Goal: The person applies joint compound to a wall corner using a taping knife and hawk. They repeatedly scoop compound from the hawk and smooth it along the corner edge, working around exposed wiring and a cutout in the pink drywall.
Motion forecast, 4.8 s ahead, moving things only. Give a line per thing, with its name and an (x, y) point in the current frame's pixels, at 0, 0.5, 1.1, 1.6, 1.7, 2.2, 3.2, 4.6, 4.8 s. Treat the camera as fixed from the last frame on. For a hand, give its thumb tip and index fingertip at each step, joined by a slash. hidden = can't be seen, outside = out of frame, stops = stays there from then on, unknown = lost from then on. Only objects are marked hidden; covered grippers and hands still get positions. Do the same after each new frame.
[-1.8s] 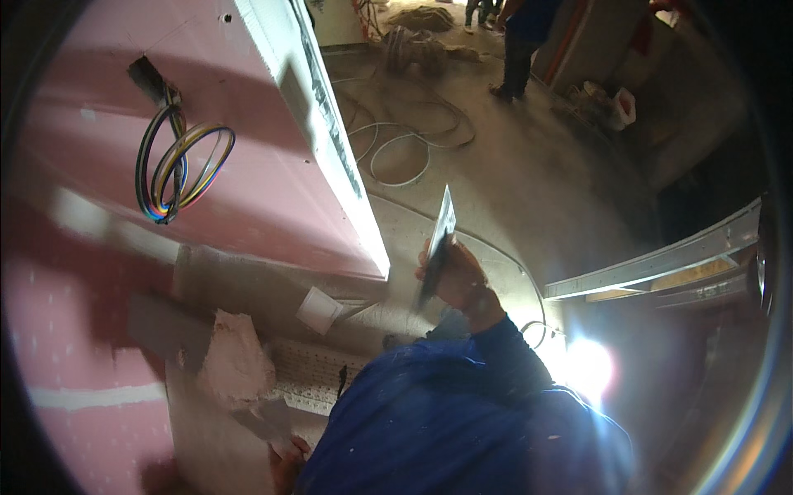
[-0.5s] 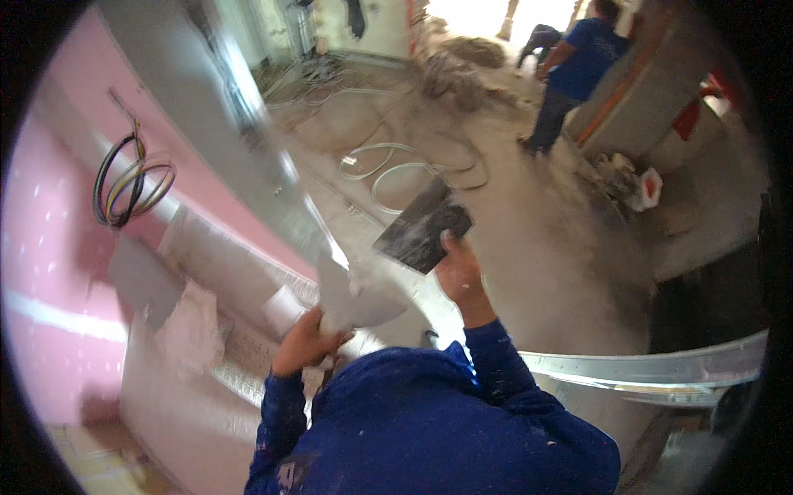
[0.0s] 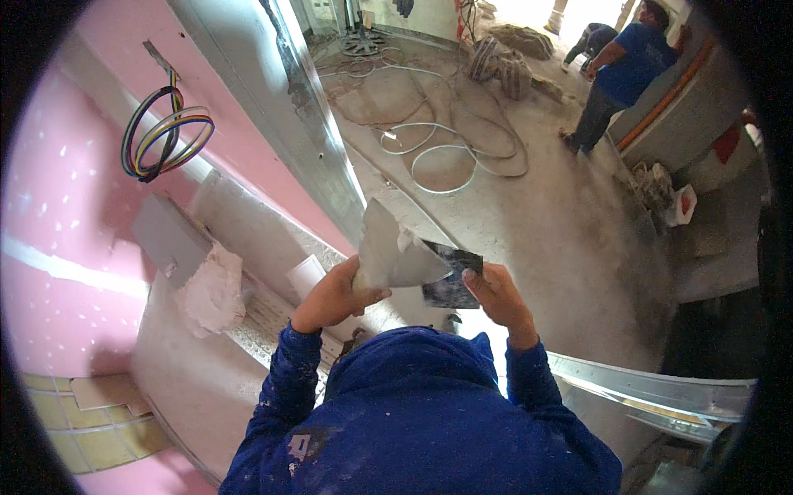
triangular putty knife with handle: (388, 257) (389, 270) (296, 311) (267, 307) (265, 309) (257, 328) (258, 326) (252, 329) (253, 331)
dark rectangular taping blade: (451, 276) (430, 263) (400, 188) (352, 151) (347, 144) (353, 154) (347, 163) (345, 157) (346, 154)
left hand: (386, 292)/(378, 268) (386, 317)/(378, 278) (294, 344)/(289, 328) (259, 337)/(258, 318) (260, 338)/(257, 318) (255, 353)/(251, 337) (254, 355)/(250, 340) (249, 356)/(244, 345) (248, 358)/(244, 347)
right hand: (471, 266)/(463, 263) (447, 259)/(436, 253) (417, 201)/(403, 183) (365, 176)/(333, 159) (361, 168)/(327, 152) (359, 183)/(331, 165) (359, 191)/(325, 175) (347, 181)/(319, 159) (349, 180)/(319, 160)

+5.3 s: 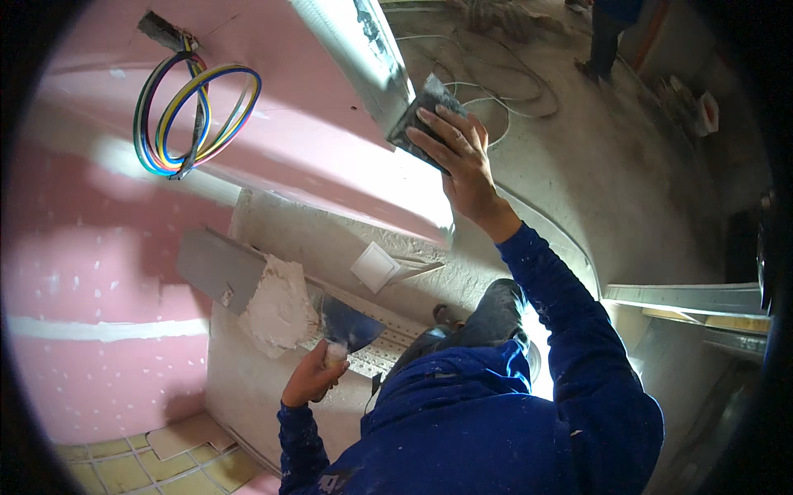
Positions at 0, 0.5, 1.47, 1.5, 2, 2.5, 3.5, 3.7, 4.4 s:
triangular putty knife with handle: (346, 330) (343, 335) (339, 328) (338, 325) (312, 319) (311, 326) (370, 329) (400, 342) (380, 372)
dark rectangular taping blade: (426, 121) (412, 113) (427, 167) (425, 170) (405, 217) (334, 146) (390, 321) (417, 313) (354, 294)
left hand: (347, 365)/(339, 348) (346, 367)/(337, 357) (340, 361)/(331, 349) (338, 358)/(329, 346) (318, 351)/(312, 335) (318, 358)/(311, 346) (395, 360)/(387, 340) (426, 369)/(414, 348) (396, 380)/(399, 377)
right hand: (440, 150)/(403, 135) (419, 146)/(389, 131) (435, 194)/(417, 172) (438, 198)/(423, 176) (424, 222)/(414, 211) (320, 166)/(332, 149) (438, 329)/(378, 331) (457, 304)/(410, 314) (348, 286)/(346, 284)

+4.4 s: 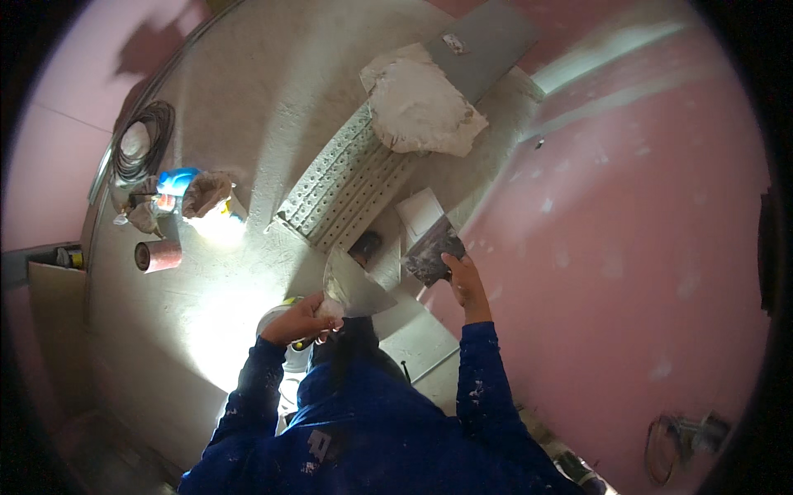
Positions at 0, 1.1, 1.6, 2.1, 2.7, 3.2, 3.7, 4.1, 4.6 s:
triangular putty knife with handle: (347, 292) (311, 287) (305, 261) (369, 198) (408, 352) (431, 398) (454, 406) (454, 412) (500, 342)
dark rectangular taping blade: (432, 252) (445, 116) (466, 125) (453, 159) (437, 414) (445, 420) (466, 475) (450, 462) (465, 433)
left hand: (340, 322)/(336, 310) (308, 294)/(301, 295) (312, 268)/(307, 270) (357, 221)/(359, 212) (380, 386)/(392, 361) (403, 412)/(416, 390) (428, 411)/(444, 394) (428, 420)/(436, 403) (475, 353)/(482, 331)
right hand: (446, 255)/(444, 244) (453, 128)/(439, 125) (468, 133)/(459, 126) (464, 178)/(462, 163) (417, 430)/(434, 420) (435, 433)/(452, 419) (446, 483)/(463, 471) (427, 466)/(439, 452) (471, 444)/(479, 431)

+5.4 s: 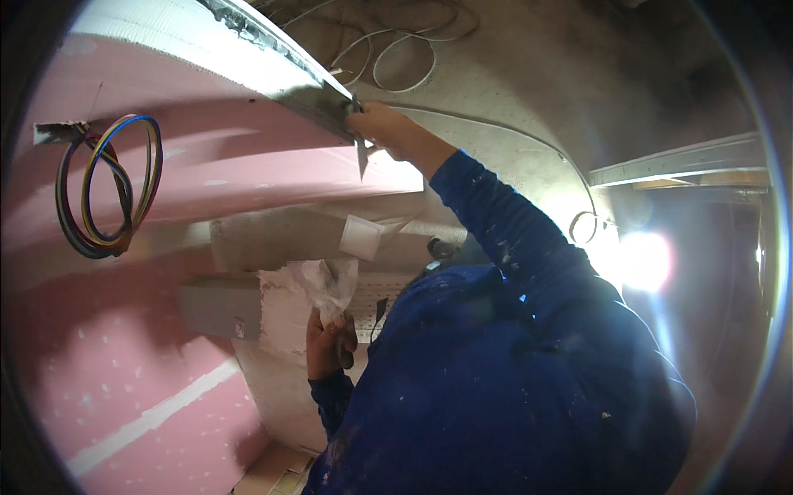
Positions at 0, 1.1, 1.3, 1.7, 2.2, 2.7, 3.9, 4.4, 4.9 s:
dark rectangular taping blade: (359, 136) (380, 144) (359, 129) (387, 118) (360, 109) (392, 136) (377, 110) (381, 129) (385, 129)
right hand: (346, 127)/(344, 125) (375, 135)/(371, 134) (341, 116)/(341, 117) (379, 113)/(373, 107) (354, 109)/(351, 108) (396, 143)/(398, 129) (375, 110)/(370, 108) (374, 128)/(370, 130) (382, 134)/(378, 131)

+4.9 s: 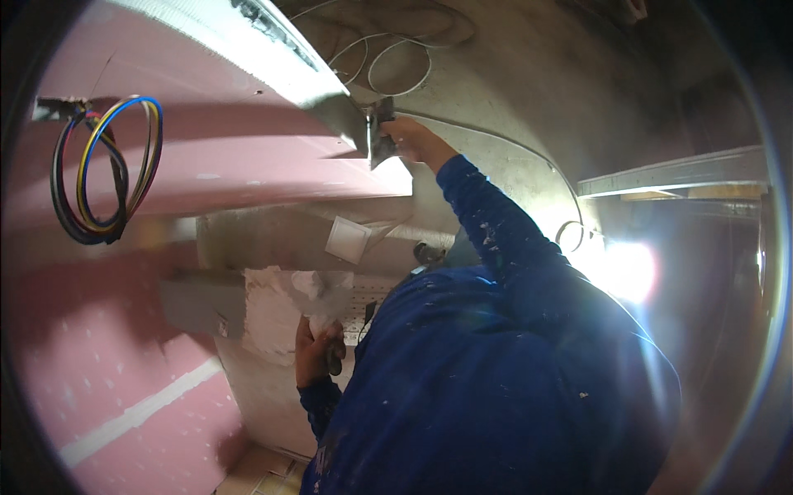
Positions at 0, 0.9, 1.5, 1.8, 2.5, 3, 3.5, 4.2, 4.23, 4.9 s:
triangular putty knife with handle: (318, 298) (315, 291) (315, 291) (316, 289) (319, 286) (334, 242) (345, 243) (288, 292) (288, 292) (299, 287)
dark rectangular taping blade: (380, 132) (352, 114) (346, 91) (380, 123) (370, 124) (411, 98) (410, 234) (393, 112) (388, 113) (329, 64)
left hand: (332, 327)/(325, 308) (330, 322)/(324, 297) (331, 323)/(323, 302) (332, 320)/(324, 297) (333, 322)/(326, 295) (351, 289)/(344, 264) (346, 290)/(340, 246) (297, 332)/(293, 299) (297, 332)/(293, 300) (307, 324)/(304, 297)
right hand: (377, 136)/(373, 134) (344, 111)/(344, 111) (352, 99)/(348, 96) (376, 121)/(373, 125) (364, 129)/(359, 125) (413, 141)/(399, 117) (432, 239)/(398, 256) (400, 129)/(392, 115) (396, 123)/(385, 114) (328, 74)/(326, 74)

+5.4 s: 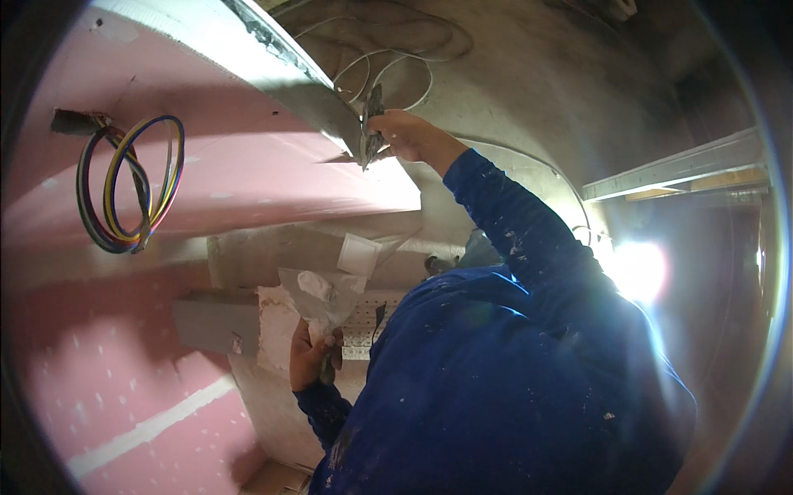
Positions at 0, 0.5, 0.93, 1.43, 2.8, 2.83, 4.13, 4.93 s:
triangular putty knife with handle: (322, 302) (333, 287) (335, 296) (339, 294) (339, 296) (339, 296) (345, 287) (346, 248)
dark rectangular taping blade: (370, 125) (358, 65) (362, 111) (373, 119) (355, 111) (351, 108) (217, 29) (392, 268)
left hand: (330, 334)/(325, 310) (339, 325)/(333, 300) (343, 333)/(338, 304) (345, 330)/(339, 302) (344, 329)/(339, 303) (344, 331)/(339, 305) (348, 327)/(346, 301) (362, 290)/(354, 256)
right hand: (368, 139)/(362, 133) (365, 91)/(356, 80) (358, 122)/(355, 119) (368, 127)/(364, 129) (344, 111)/(341, 103) (338, 112)/(333, 102) (230, 11)/outside (413, 296)/(369, 260)

